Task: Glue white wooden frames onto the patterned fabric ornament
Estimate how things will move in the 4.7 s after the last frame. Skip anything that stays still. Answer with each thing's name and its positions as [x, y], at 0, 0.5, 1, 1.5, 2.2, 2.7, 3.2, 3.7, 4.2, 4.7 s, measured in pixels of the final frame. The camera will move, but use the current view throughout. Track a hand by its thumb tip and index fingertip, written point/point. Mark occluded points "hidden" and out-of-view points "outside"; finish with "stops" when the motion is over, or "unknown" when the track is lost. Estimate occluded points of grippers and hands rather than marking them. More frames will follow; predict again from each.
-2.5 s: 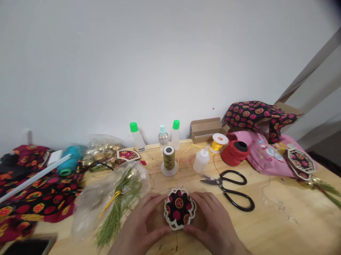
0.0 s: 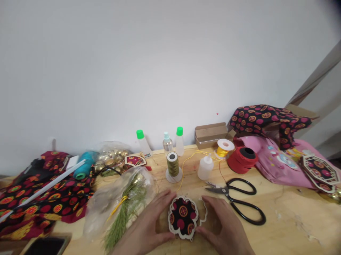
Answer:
scalloped white wooden frame piece: [206, 216] [206, 216] [205, 217] [206, 216] [211, 229] [210, 235] [210, 240] [210, 246] [203, 242] [222, 249]
left hand: [173, 235]/[174, 194] [175, 235]/[177, 193] [175, 234]/[177, 195] [177, 233]/[178, 195] [181, 236]/[181, 194] [188, 246]/[189, 192] [192, 253]/[189, 194] [175, 245]/[183, 199] [177, 244]/[183, 201] [176, 245]/[180, 199]
right hand: [198, 222]/[203, 198] [198, 223]/[203, 198] [197, 223]/[202, 199] [198, 224]/[203, 199] [202, 237]/[209, 206] unknown

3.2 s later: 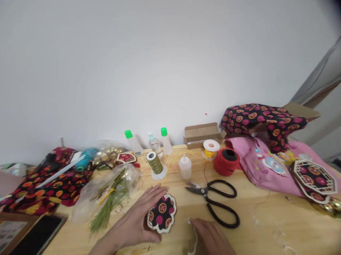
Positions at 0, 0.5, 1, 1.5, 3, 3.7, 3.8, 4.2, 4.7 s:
scalloped white wooden frame piece: [180, 237] [180, 242] [173, 237] [190, 246] stops
white glue bottle with yellow label: [185, 167] [185, 167] [185, 167] [185, 167] [188, 182] [190, 171] [192, 171] [186, 178] [187, 177]
left hand: [159, 245]/[166, 192] [147, 236]/[159, 196] [149, 236]/[159, 198] [149, 236]/[157, 196] [153, 207]/[157, 194] [156, 203]/[160, 189] [155, 205]/[159, 190] [148, 231]/[158, 215] [152, 230]/[156, 229]

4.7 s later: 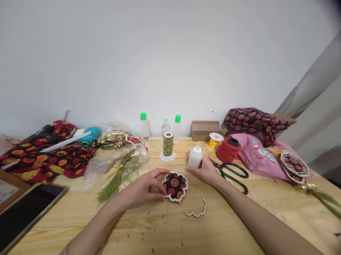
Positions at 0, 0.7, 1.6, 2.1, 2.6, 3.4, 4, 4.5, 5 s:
scalloped white wooden frame piece: [170, 174] [169, 174] [176, 154] [180, 157] [177, 164] [168, 153] [170, 158] [178, 163] [180, 165]
white glue bottle with yellow label: [195, 159] [194, 159] [201, 160] [200, 164] [192, 170] [196, 161] [206, 153] [209, 142] [212, 153]
left hand: [166, 198]/[169, 198] [163, 199]/[173, 188] [171, 176]/[170, 155] [173, 181]/[177, 156] [182, 182]/[175, 158] [156, 167]/[166, 153] [160, 175]/[168, 155] [167, 175]/[177, 161] [165, 172]/[181, 164]
right hand: [186, 167]/[188, 155] [187, 168]/[188, 154] [191, 160]/[192, 157] [192, 161]/[190, 155] [179, 179]/[182, 167] [196, 170]/[193, 151] [215, 154]/[209, 144] [221, 137]/[216, 137] [205, 152]/[207, 151]

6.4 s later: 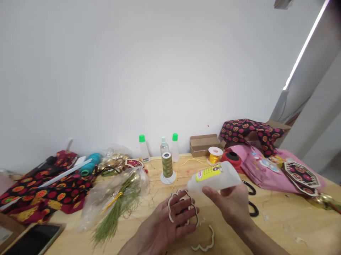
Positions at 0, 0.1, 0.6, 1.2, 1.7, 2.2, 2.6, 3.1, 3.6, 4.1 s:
white glue bottle with yellow label: [214, 178] [214, 178] [213, 166] [213, 182] [212, 180] [212, 180] [213, 179] [215, 179] [215, 177] [218, 175]
right hand: [201, 184]/[210, 176] [202, 184]/[210, 175] [209, 166]/[213, 168] [198, 188]/[204, 177] [200, 187]/[206, 179] [200, 185]/[206, 180] [201, 184]/[208, 180] [202, 184]/[210, 179] [203, 183]/[210, 178] [206, 180]/[213, 175]

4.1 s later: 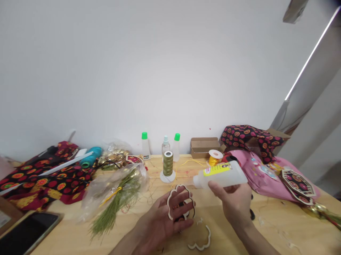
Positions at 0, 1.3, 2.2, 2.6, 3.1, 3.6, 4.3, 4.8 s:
white glue bottle with yellow label: [220, 176] [222, 176] [221, 178] [221, 179] [221, 179] [221, 180] [221, 180] [220, 184]
left hand: [170, 206]/[182, 186] [168, 196]/[185, 189] stops
right hand: [208, 179]/[214, 175] [210, 179]/[216, 172] [207, 184]/[215, 178] [207, 185]/[216, 179] [207, 186]/[215, 179] [207, 186]/[215, 179] [207, 186]/[214, 179] [205, 190]/[216, 177]

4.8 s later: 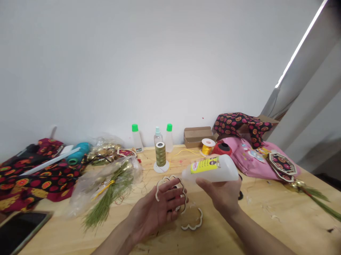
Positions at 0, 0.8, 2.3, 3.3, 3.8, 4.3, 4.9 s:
left hand: [159, 184]/[178, 180] [159, 183]/[181, 183] [164, 186]/[182, 186] [164, 185]/[184, 189] [166, 183]/[186, 188] [165, 182]/[185, 188] [165, 182]/[185, 186]
right hand: [195, 177]/[206, 164] [197, 176]/[208, 165] [194, 183]/[202, 167] [195, 182]/[201, 166] [197, 179]/[201, 167] [194, 180]/[199, 167] [198, 176]/[204, 163]

